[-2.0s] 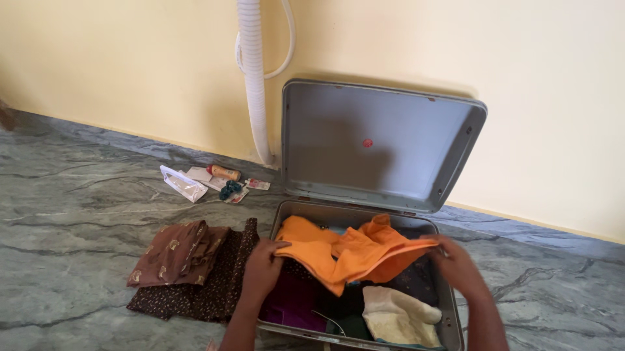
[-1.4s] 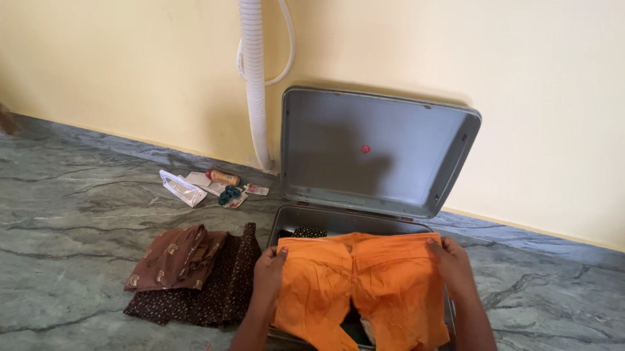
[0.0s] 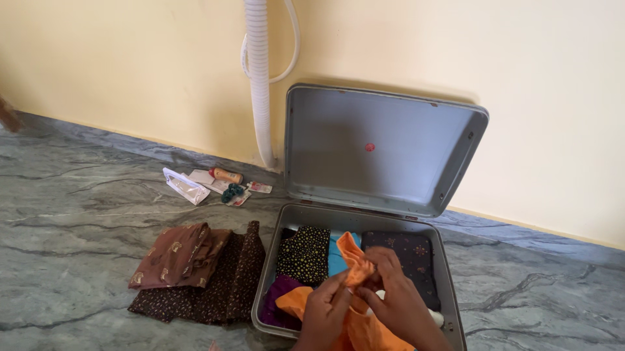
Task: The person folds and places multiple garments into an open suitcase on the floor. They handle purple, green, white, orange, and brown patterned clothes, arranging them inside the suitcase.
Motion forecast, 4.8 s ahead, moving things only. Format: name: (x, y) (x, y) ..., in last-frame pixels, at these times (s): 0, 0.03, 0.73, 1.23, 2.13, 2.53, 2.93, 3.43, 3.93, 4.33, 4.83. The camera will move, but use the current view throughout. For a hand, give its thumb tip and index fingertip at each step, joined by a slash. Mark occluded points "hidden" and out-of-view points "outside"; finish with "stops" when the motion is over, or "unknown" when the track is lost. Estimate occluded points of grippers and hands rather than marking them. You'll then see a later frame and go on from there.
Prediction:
orange blouse: (355, 297) (356, 297) (388, 243) (408, 250) (403, 250) (390, 265) (370, 266) (370, 236) (347, 268) stops
left hand: (348, 289)/(352, 270) (350, 291)/(354, 272) (327, 278)/(324, 261) (358, 304)/(376, 289) (334, 280)/(337, 273) (300, 255)/(298, 242) (281, 253)/(276, 248) (285, 255)/(280, 247) (339, 311)/(346, 296) (316, 316)/(314, 268) (293, 288)/(295, 284)
right hand: (359, 292)/(360, 264) (361, 290)/(364, 259) (422, 258)/(429, 243) (425, 254)/(433, 240) (448, 243)/(462, 233) (484, 239)/(489, 229) (461, 257)/(459, 248) (450, 244)/(450, 236) (347, 320)/(341, 280) (352, 283)/(352, 285) (373, 274)/(369, 277)

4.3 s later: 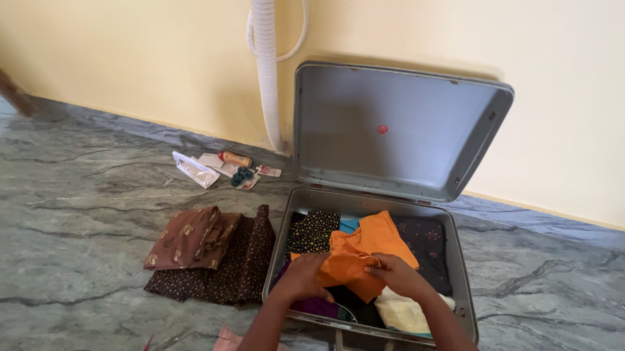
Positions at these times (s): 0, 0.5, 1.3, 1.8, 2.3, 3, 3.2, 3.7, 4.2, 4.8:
orange blouse: (361, 255) (358, 257) (366, 254) (359, 262) (362, 279) (359, 272) (392, 217) (361, 257) stops
left hand: (330, 301)/(328, 253) (306, 273)/(308, 269) (320, 269)/(318, 240) (319, 252)/(306, 230) (339, 263)/(334, 246) (330, 253)/(327, 231) (329, 243)/(325, 223) (324, 294)/(333, 259) (329, 279)/(323, 254) (337, 286)/(332, 262)
right hand: (367, 270)/(366, 271) (387, 261)/(384, 263) (335, 296)/(348, 261) (359, 280)/(351, 270) (388, 242)/(375, 240) (387, 237)/(381, 233) (406, 223)/(401, 216) (355, 301)/(357, 298) (372, 248)/(383, 234) (352, 287)/(356, 270)

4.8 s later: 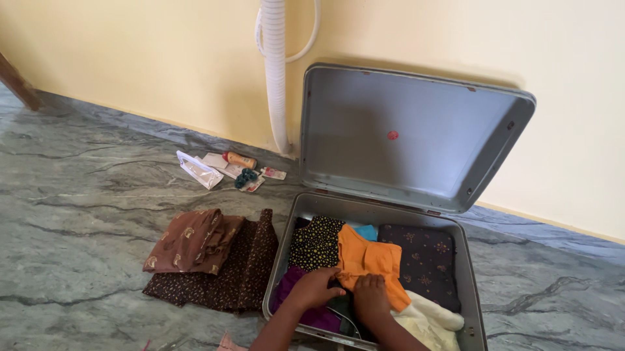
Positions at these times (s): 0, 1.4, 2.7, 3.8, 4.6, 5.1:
orange blouse: (370, 265) (357, 258) (350, 251) (362, 248) stops
cream towel with teal edge: (426, 322) (426, 322) (426, 322) (422, 327) (423, 322) (444, 287)
left hand: (344, 294)/(339, 269) (325, 255)/(319, 251) (331, 265)/(318, 254) (347, 297)/(337, 268) (352, 303)/(344, 273) (393, 310)/(384, 284)
right hand: (359, 294)/(363, 277) (385, 252)/(384, 250) (354, 246)/(364, 225) (411, 324)/(420, 296) (419, 320)/(422, 305) (442, 280)/(435, 277)

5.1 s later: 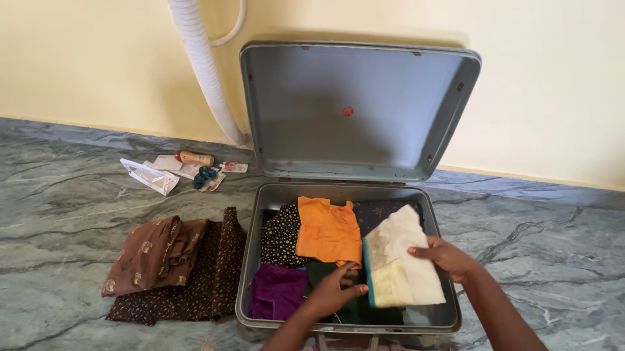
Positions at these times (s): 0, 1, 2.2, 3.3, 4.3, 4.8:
cream towel with teal edge: (402, 261) (415, 273) (411, 281) (382, 281) stops
left hand: (365, 288)/(355, 263) (372, 294)/(360, 263) (352, 288)/(345, 265) (331, 299)/(320, 272) (185, 268)/(185, 269) (143, 274)/(135, 263)
right hand: (408, 250)/(402, 248) (432, 274)/(432, 268) (400, 304)/(395, 250) (328, 293)/(335, 259) (299, 297)/(300, 278) (293, 294)/(292, 279)

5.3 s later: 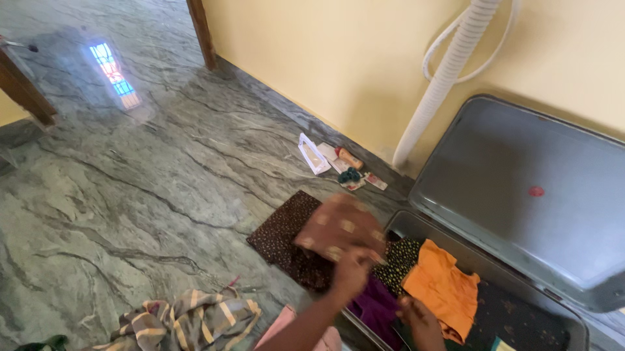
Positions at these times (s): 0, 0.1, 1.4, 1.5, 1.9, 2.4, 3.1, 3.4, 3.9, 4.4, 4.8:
brown garment with gold motifs: (341, 231) (370, 252) (410, 281) (422, 300) (442, 311) (444, 308) (501, 318) (538, 292) (512, 315) (489, 324) (464, 320)
left hand: (373, 259)/(374, 259) (407, 300)/(410, 299) (459, 266)/(465, 258) (446, 254)/(449, 246) (397, 259)/(404, 239) (459, 217)/(466, 196) (405, 253)/(407, 249) (386, 204)/(393, 198) (449, 304)/(452, 273) (419, 281)/(422, 273) (387, 259)/(391, 255)
right hand: (405, 297)/(400, 296) (426, 293)/(414, 297) (447, 308)/(457, 292) (464, 299)/(463, 288) (520, 294)/(503, 290) (505, 316)/(503, 316) outside outside outside (557, 334)/(583, 339) (538, 333)/(536, 331)

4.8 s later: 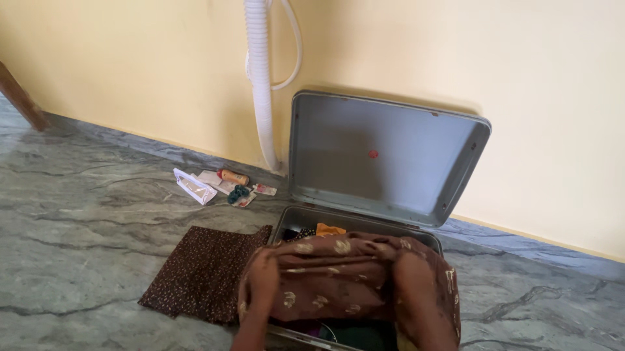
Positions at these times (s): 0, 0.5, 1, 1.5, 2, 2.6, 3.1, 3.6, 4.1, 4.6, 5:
brown garment with gold motifs: (347, 278) (353, 280) (356, 283) (361, 274) (356, 279) (352, 278) (376, 264) (368, 275) (362, 282) stops
left hand: (272, 257)/(276, 252) (296, 278)/(294, 268) (337, 288)/(339, 287) (265, 240)/(264, 240) (249, 239)/(252, 238) (246, 241)/(247, 232) (239, 247)/(245, 238) (289, 261)/(292, 245) (357, 330)/(364, 298) (360, 337)/(365, 332) (324, 321)/(326, 288)
right hand: (401, 261)/(402, 260) (434, 269)/(420, 259) (431, 268)/(423, 264) (473, 242)/(466, 234) (458, 254)/(467, 239) (389, 247)/(385, 244) (533, 241)/(532, 239) (472, 230)/(464, 231) (416, 261)/(410, 267) (376, 295)/(380, 289) (380, 285)/(385, 279)

